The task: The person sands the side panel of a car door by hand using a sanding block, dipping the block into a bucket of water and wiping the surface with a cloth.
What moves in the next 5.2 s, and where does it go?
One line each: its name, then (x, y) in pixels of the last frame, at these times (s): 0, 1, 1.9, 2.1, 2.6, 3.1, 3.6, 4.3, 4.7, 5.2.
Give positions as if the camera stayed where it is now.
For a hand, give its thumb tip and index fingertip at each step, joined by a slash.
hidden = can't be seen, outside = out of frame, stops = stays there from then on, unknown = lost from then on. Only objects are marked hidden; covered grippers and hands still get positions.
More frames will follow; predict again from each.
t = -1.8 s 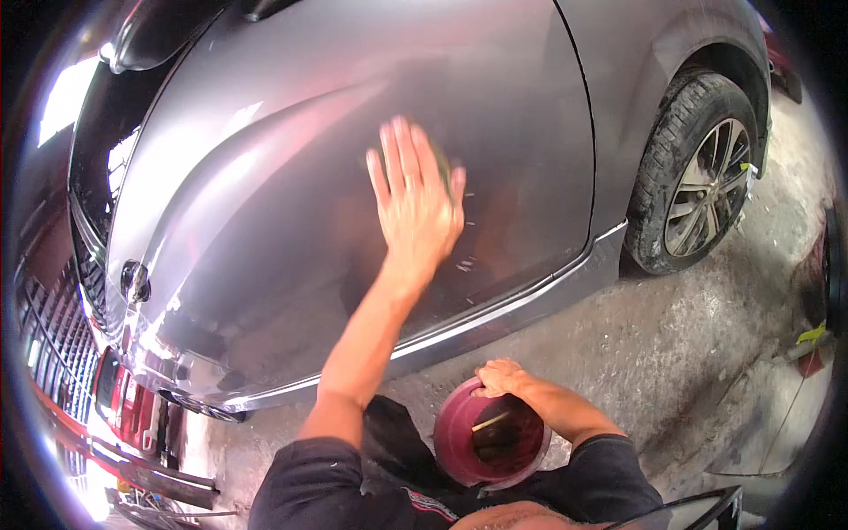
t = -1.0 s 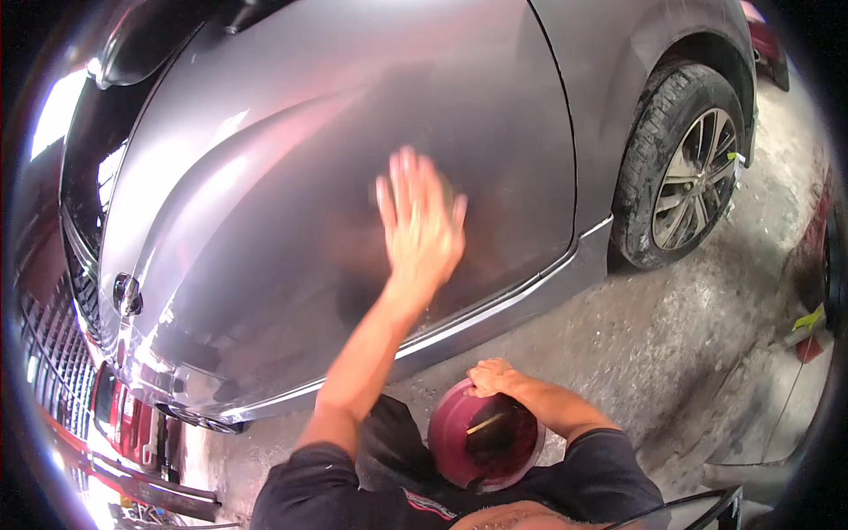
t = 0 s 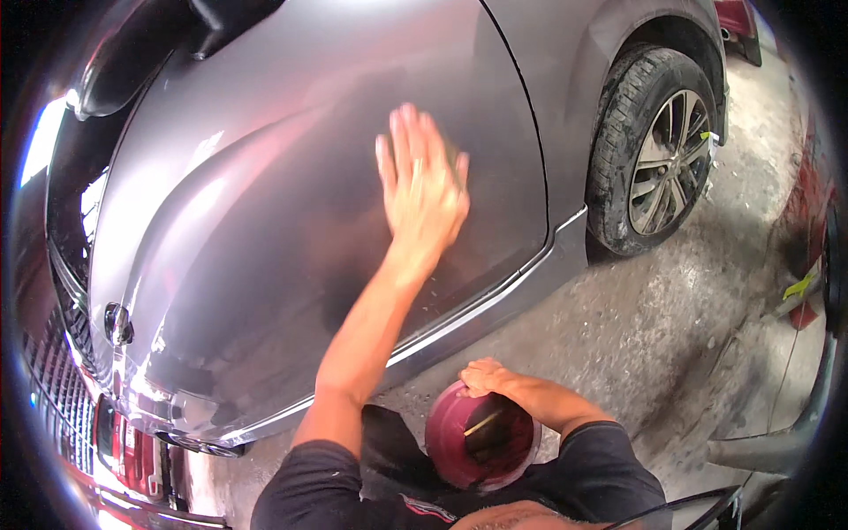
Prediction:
folded gray-green sandpaper pad: (435, 148) (478, 193) (479, 188) (474, 214) (528, 108) (433, 147) (347, 194) (346, 228) (325, 187) (325, 111)
left hand: (463, 158)/(422, 116) (505, 208)/(478, 166) (514, 204)/(486, 161) (502, 228)/(478, 187) (552, 133)/(535, 87) (383, 213)/(327, 182) (401, 217)/(345, 188) (390, 237)/(342, 209) (369, 200)/(309, 165) (375, 138)/(318, 98)

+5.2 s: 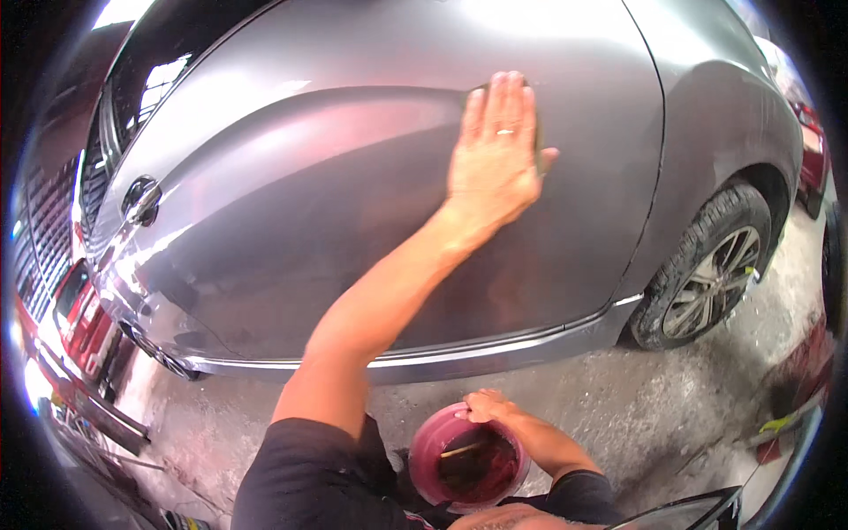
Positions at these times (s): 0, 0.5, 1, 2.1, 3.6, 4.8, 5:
folded gray-green sandpaper pad: (504, 111) (499, 116) hidden (488, 268) (457, 425) (465, 432) (466, 431)
left hand: (533, 160)/(505, 98) (517, 136)/(488, 80) (507, 232)/(491, 188) (506, 289)/(505, 254) (449, 435)/(455, 418) (458, 445)/(465, 427) (459, 445)/(466, 426)
right hand: (458, 413)/(469, 407) (452, 413)/(464, 407) (450, 416)/(463, 408) (451, 414)/(463, 407) (650, 247)/(656, 251) stops

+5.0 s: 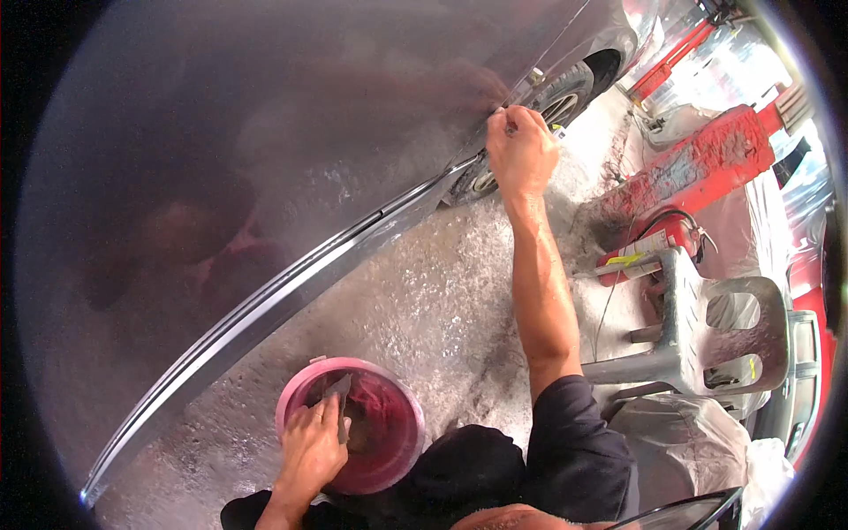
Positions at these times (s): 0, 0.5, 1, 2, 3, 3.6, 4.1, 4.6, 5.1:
folded gray-green sandpaper pad: (338, 400) (336, 401) (334, 401) (310, 401) (323, 391) stops
small sandpaper piece: (505, 117) (485, 143) (460, 171) hidden hidden (588, 13) (555, 56) (589, 4) (532, 88)
left hand: (345, 420)/(331, 395) (342, 421)/(328, 395) (342, 423)/(327, 397) (317, 422)/(301, 391) (326, 413)/(314, 384) (319, 421)/(313, 381) (320, 419)/(311, 383) (319, 417)/(312, 381) (325, 413)/(312, 385)
right hand: (499, 108)/(504, 112) (477, 137)/(483, 137) (451, 165)/(456, 164) (332, 400)/(340, 396) (460, 197)/(464, 192) (586, 5)/(590, 19) (555, 48)/(559, 53) outside/(592, 5) (526, 80)/(528, 83)

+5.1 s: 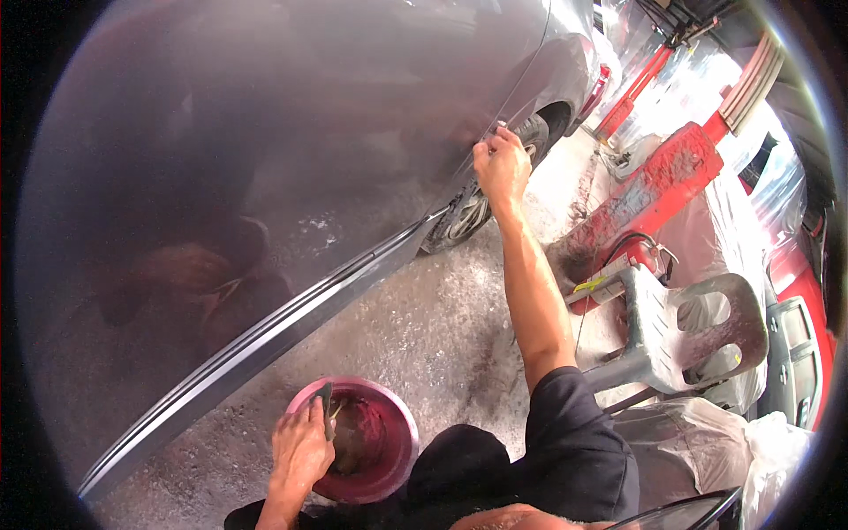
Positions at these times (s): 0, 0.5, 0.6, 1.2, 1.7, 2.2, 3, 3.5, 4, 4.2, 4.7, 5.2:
folded gray-green sandpaper pad: (325, 407) (328, 406) (328, 406) hidden hidden (221, 310) (228, 289) (224, 287) (221, 285) (222, 285) (209, 286) (201, 286)
small sandpaper piece: (488, 146) (465, 166) (468, 160) (522, 74) (542, 43) (547, 2) outside (546, 1) (534, 46) (522, 73) (484, 125) (448, 177)
left hand: (328, 422)/(316, 398) (330, 422)/(317, 396) (333, 419)/(318, 396) (336, 410)/(323, 390) (331, 406)/(318, 389) (210, 338)/(186, 313) (206, 309)/(179, 291) unknown
right hand: (482, 140)/(485, 141) (461, 166)/(466, 165) (466, 163)/(471, 163) (524, 71)/(527, 76) (541, 40)/(544, 45) (546, 2)/(549, 9) outside outside/(549, 3) (534, 45)/(540, 53) (526, 66)/(528, 77) (484, 121)/(488, 129) (447, 175)/(451, 177)

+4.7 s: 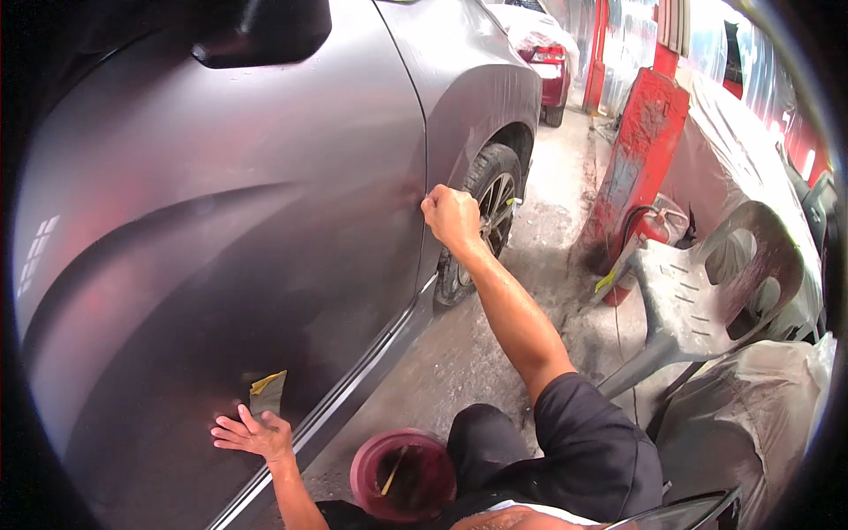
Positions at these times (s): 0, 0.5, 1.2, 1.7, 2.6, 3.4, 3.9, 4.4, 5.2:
folded gray-green sandpaper pad: (266, 395) (261, 396) (255, 398) (260, 398) (295, 462) (281, 472) (290, 466) (277, 473) (277, 464)
pink cloth: (424, 464) (424, 464) (424, 464) (424, 464) (424, 464) (424, 464) (422, 469) (420, 473) (406, 412)
small sandpaper piece: (429, 199) (424, 250) (413, 293) (394, 336) (349, 442) (352, 448) hidden hidden hidden
left hand: (260, 408)/(236, 400) (257, 407)/(231, 400) (252, 409)/(224, 402) (256, 408)/(226, 402) (294, 474)/(279, 460) (283, 486)/(266, 470) (294, 483)/(278, 466) (276, 484)/(265, 466) (289, 475)/(268, 462)
right hand: (427, 197)/(435, 200) (422, 249)/(427, 249) (411, 295)/(417, 294) (395, 338)/(410, 348) (353, 437)/(341, 439) (346, 446)/(346, 443) (436, 473)/(435, 462) (422, 464)/(431, 452) (409, 384)/(413, 372)

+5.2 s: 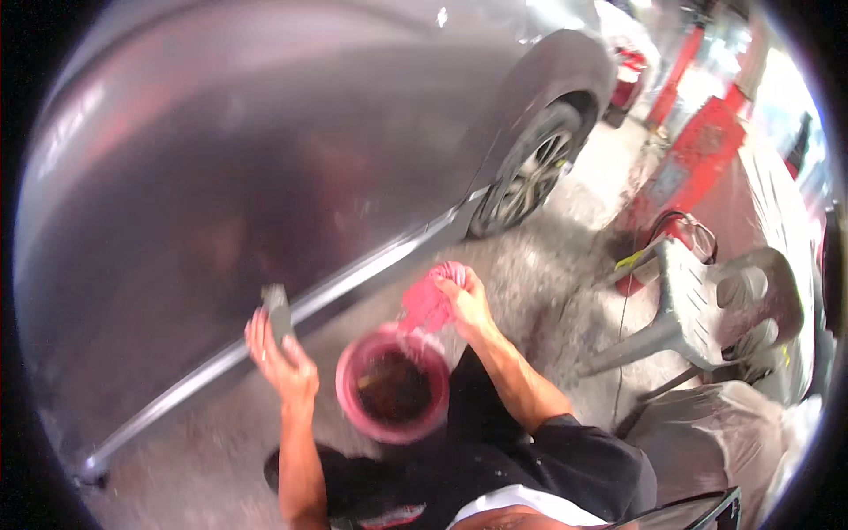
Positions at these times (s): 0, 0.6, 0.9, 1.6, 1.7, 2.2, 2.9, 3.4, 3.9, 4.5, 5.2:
folded gray-green sandpaper pad: (277, 314) (232, 200) (227, 213) (224, 205) (223, 199) (325, 301) (265, 306) (229, 247) (396, 291) (389, 303) (524, 113)
pink cloth: (431, 297) (530, 56) outside (495, 163) (481, 181) (435, 246) (401, 352) (399, 338) (412, 356) stops
left hand: (285, 329)/(267, 309) (208, 216)/(186, 190) (217, 220)/(196, 193) (218, 217)/(185, 190) (221, 215)/(189, 188) (309, 315)/(299, 295) (263, 323)/(249, 307) (227, 260)/(198, 243) (380, 298)/(373, 286) (384, 297)/(389, 289) (262, 252)/(232, 232)
right hand: (440, 271)/(446, 262) (508, 58)/(521, 34) outside (489, 167)/(499, 159) (480, 183)/(490, 175) (419, 244)/(418, 242) (390, 345)/(400, 351) (393, 337)/(397, 331) (405, 287)/(398, 267) (391, 320)/(395, 288) (516, 106)/(525, 104)

